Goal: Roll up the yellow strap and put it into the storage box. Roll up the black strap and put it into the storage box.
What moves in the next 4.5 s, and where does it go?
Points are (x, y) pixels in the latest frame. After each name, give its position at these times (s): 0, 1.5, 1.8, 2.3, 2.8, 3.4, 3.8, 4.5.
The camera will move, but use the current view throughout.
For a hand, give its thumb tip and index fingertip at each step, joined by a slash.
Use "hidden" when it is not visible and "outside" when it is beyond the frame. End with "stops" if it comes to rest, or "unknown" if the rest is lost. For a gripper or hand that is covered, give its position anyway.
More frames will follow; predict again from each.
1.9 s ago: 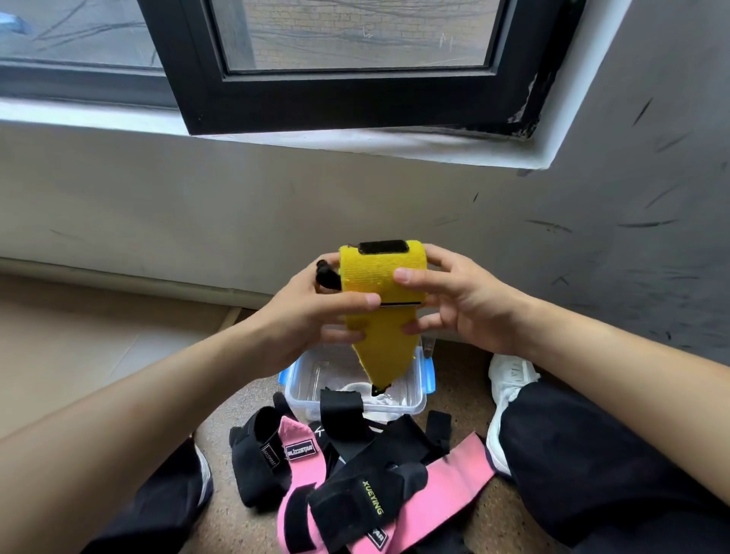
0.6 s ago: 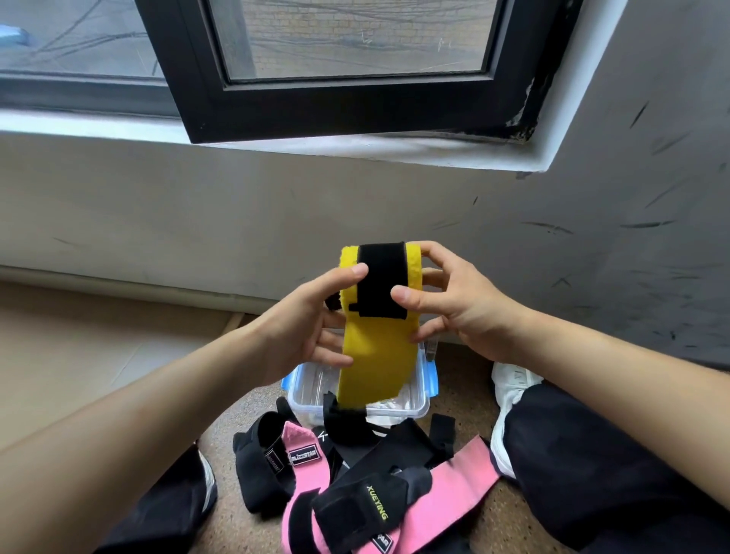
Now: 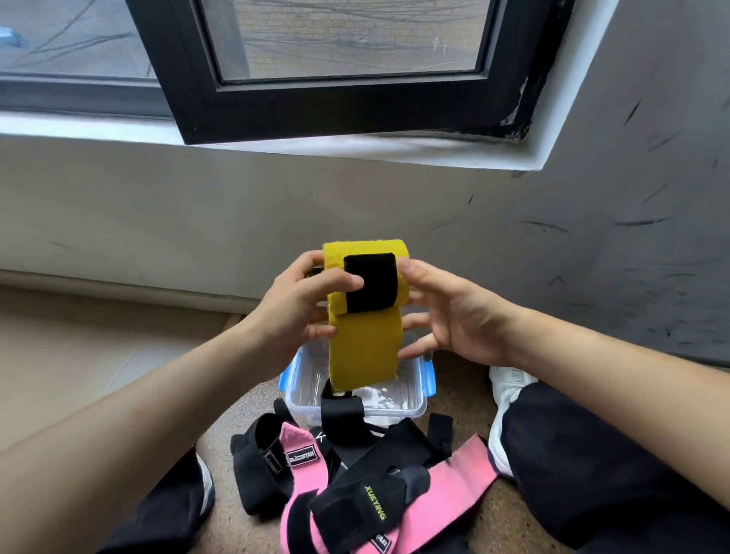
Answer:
yellow strap: (365, 297) (372, 277) (371, 286) (343, 312) (341, 367) (322, 374) stops
black strap with yellow lettering: (343, 420) (343, 420) (343, 420) (343, 420) (343, 420) (343, 420) (346, 418) (341, 437)
left hand: (359, 285)/(357, 263) (392, 319)/(345, 275) (359, 303)/(340, 297) (334, 321)/(325, 308) (315, 387)/(305, 365) (319, 399)/(293, 369) (321, 406)/(308, 392) (331, 442)/(321, 438)
right hand: (392, 264)/(370, 273) (373, 297)/(377, 273) (378, 298)/(394, 250) (338, 333)/(344, 286) (337, 383)/(342, 344) (318, 388)/(321, 351) (351, 395)/(358, 399) (346, 425)/(347, 407)

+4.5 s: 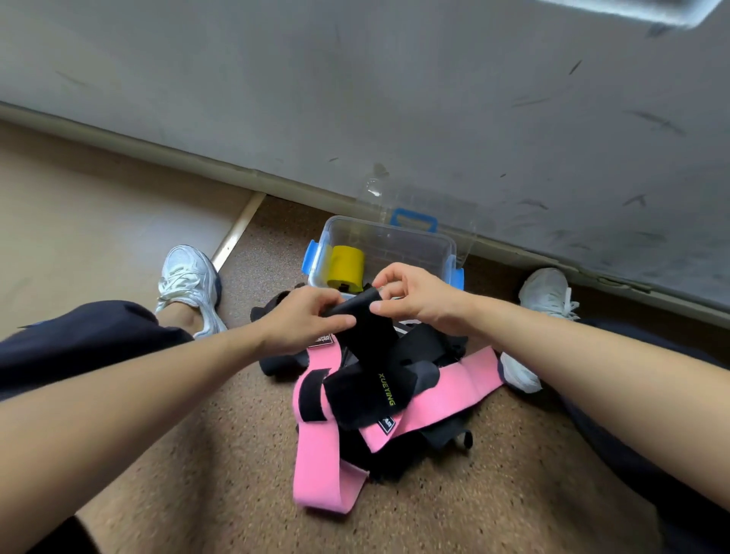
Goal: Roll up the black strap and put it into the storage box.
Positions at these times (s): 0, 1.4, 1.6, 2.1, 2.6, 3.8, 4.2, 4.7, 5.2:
black strap with yellow lettering: (365, 320) (384, 362) (379, 361) (355, 370) (407, 354) (496, 361) (503, 377) (453, 406) (467, 395)
black strap with yellow lettering: (374, 391) (374, 391) (374, 391) (374, 391) (374, 391) (394, 395) (369, 365) (323, 359) (302, 365)
pink strap: (447, 392) (447, 392) (447, 392) (447, 392) (447, 392) (447, 392) (420, 376) (389, 364) (378, 365)
left hand: (356, 321)/(344, 318) (313, 358)/(314, 347) (315, 362)/(311, 350) (347, 385)/(333, 376) (335, 364)/(332, 362) (386, 394)/(375, 393) (347, 348)/(348, 357) (315, 339)/(315, 344) (299, 355)/(297, 352)
right hand: (372, 309)/(375, 293) (453, 361)/(449, 350) (440, 366)/(437, 349) (354, 374)/(356, 359) (465, 347)/(473, 343) (469, 321)/(477, 329) (465, 325)/(484, 340) (396, 400)/(401, 397) (397, 383)/(405, 388)

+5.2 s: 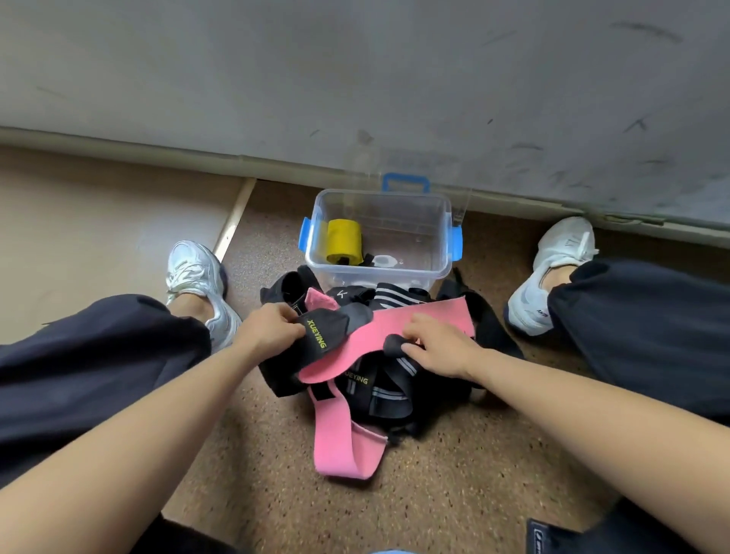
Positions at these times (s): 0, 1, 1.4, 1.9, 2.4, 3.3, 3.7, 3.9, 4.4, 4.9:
black strap with yellow lettering: (473, 348) (452, 353) (485, 319) (514, 287) (488, 313) (425, 269) (368, 282) (360, 256) (376, 276) (335, 261)
black strap with yellow lettering: (310, 339) (299, 323) (293, 279) (334, 306) (368, 277) (462, 290) (450, 305) (465, 305) (479, 289) (489, 253)
pink strap: (386, 331) (376, 350) (408, 315) (451, 321) (474, 374) stops
left hand: (305, 330)/(302, 327) (320, 281)/(315, 280) (305, 232)/(294, 231) (354, 234)/(342, 233) (351, 194)/(339, 196) (400, 271)/(416, 202) (389, 265)/(369, 264) (360, 227)/(351, 226) (377, 253)/(371, 265) (340, 237)/(339, 232)
right hand: (403, 345)/(411, 349) (414, 326)/(428, 330) (447, 283)/(464, 287) (470, 255)/(487, 260) (443, 261)/(447, 269) (433, 228)/(427, 243) (421, 250)/(422, 260) (436, 257)/(451, 261) (441, 244)/(460, 257) (473, 197)/(483, 212)

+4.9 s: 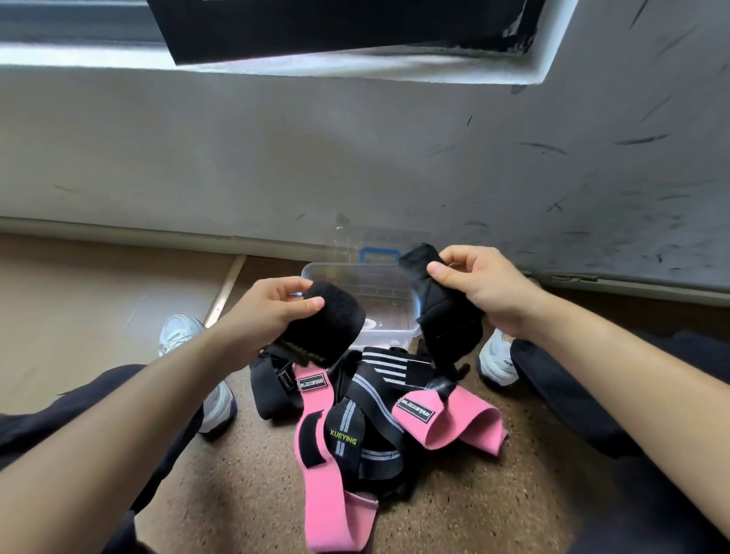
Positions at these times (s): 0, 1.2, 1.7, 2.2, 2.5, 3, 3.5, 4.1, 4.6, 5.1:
black strap with yellow lettering: (323, 323) (380, 319) (373, 320) (374, 322) (377, 322) (396, 328) (417, 321) (398, 309) (374, 309) (382, 298)
black strap with yellow lettering: (445, 311) (394, 329) (385, 330) (386, 333) (389, 333) (404, 333) (422, 325) (403, 310) (374, 309) (382, 298)
left hand: (327, 304)/(325, 300) (382, 312)/(376, 287) (370, 296)/(360, 290) (369, 294)/(370, 293) (362, 293)/(368, 291) (372, 301)/(370, 317) (362, 317)/(400, 283) (331, 326)/(324, 326) (354, 278)/(354, 280) (352, 265)/(332, 248)
right hand: (428, 268)/(436, 280) (393, 290)/(404, 291) (382, 307)/(402, 280) (380, 301)/(385, 277) (385, 292)/(386, 273) (393, 285)/(395, 278) (399, 294)/(404, 275) (444, 298)/(436, 285) (393, 287)/(388, 282) (390, 281)/(380, 255)

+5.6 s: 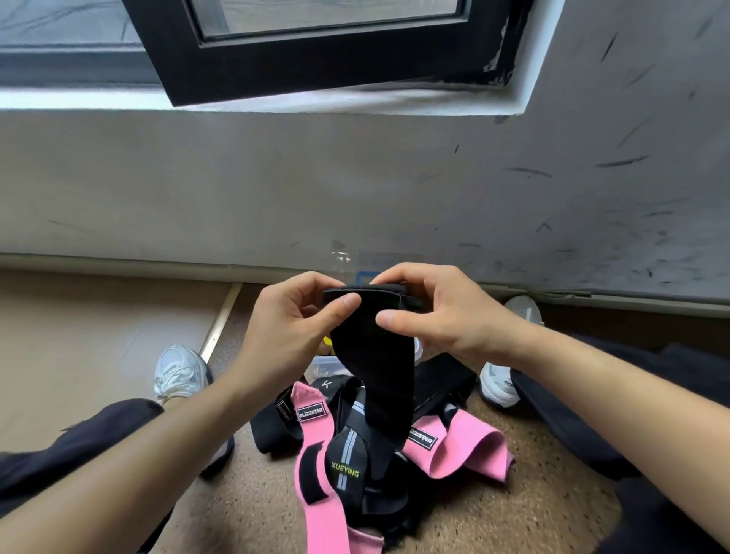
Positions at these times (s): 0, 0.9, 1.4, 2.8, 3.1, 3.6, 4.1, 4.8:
black strap with yellow lettering: (376, 337) (376, 341) (377, 341) (376, 227) (371, 242) (356, 241) (366, 247) (366, 241)
black strap with yellow lettering: (376, 337) (376, 341) (377, 341) (376, 227) (371, 242) (356, 241) (366, 247) (366, 241)
left hand: (353, 300)/(350, 303) (361, 319)/(368, 298) (362, 321)/(368, 298) (338, 148)/(341, 136) (347, 162)/(359, 172) (341, 202)/(341, 179) (348, 189)/(358, 203) (352, 205)/(349, 180)
right hand: (377, 315)/(373, 297) (402, 311)/(375, 294) (387, 300)/(377, 299) (374, 130)/(366, 115) (377, 182)/(370, 163) (371, 181)/(361, 190) (375, 210)/(367, 185) (373, 187)/(365, 183)

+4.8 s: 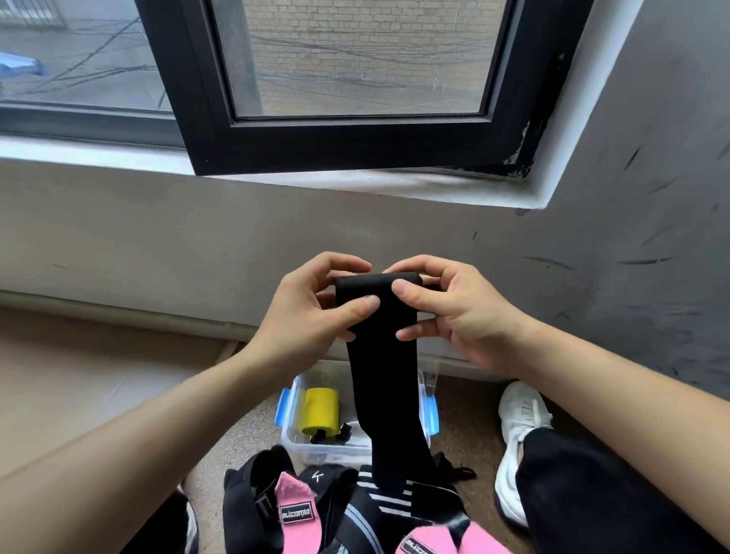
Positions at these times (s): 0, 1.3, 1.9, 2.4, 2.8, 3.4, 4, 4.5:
black strap with yellow lettering: (383, 343) (382, 344) (378, 347) (378, 349) (366, 343) (369, 343) (365, 332) (376, 332)
black strap with yellow lettering: (383, 343) (382, 344) (378, 347) (378, 349) (368, 343) (373, 343) (377, 337) (377, 331)
left hand: (370, 301)/(369, 275) (372, 277)/(380, 294) (375, 313)/(379, 281) (374, 295)/(375, 301) (373, 300)/(366, 271) (369, 272)/(382, 306) (375, 311)/(371, 291) (369, 286)/(387, 293)
right hand: (396, 286)/(386, 279) (394, 303)/(386, 277) (397, 292)/(381, 299) (393, 314)/(386, 288) (398, 285)/(375, 291) (396, 304)/(385, 280) (388, 302)/(374, 283) (390, 317)/(385, 269)

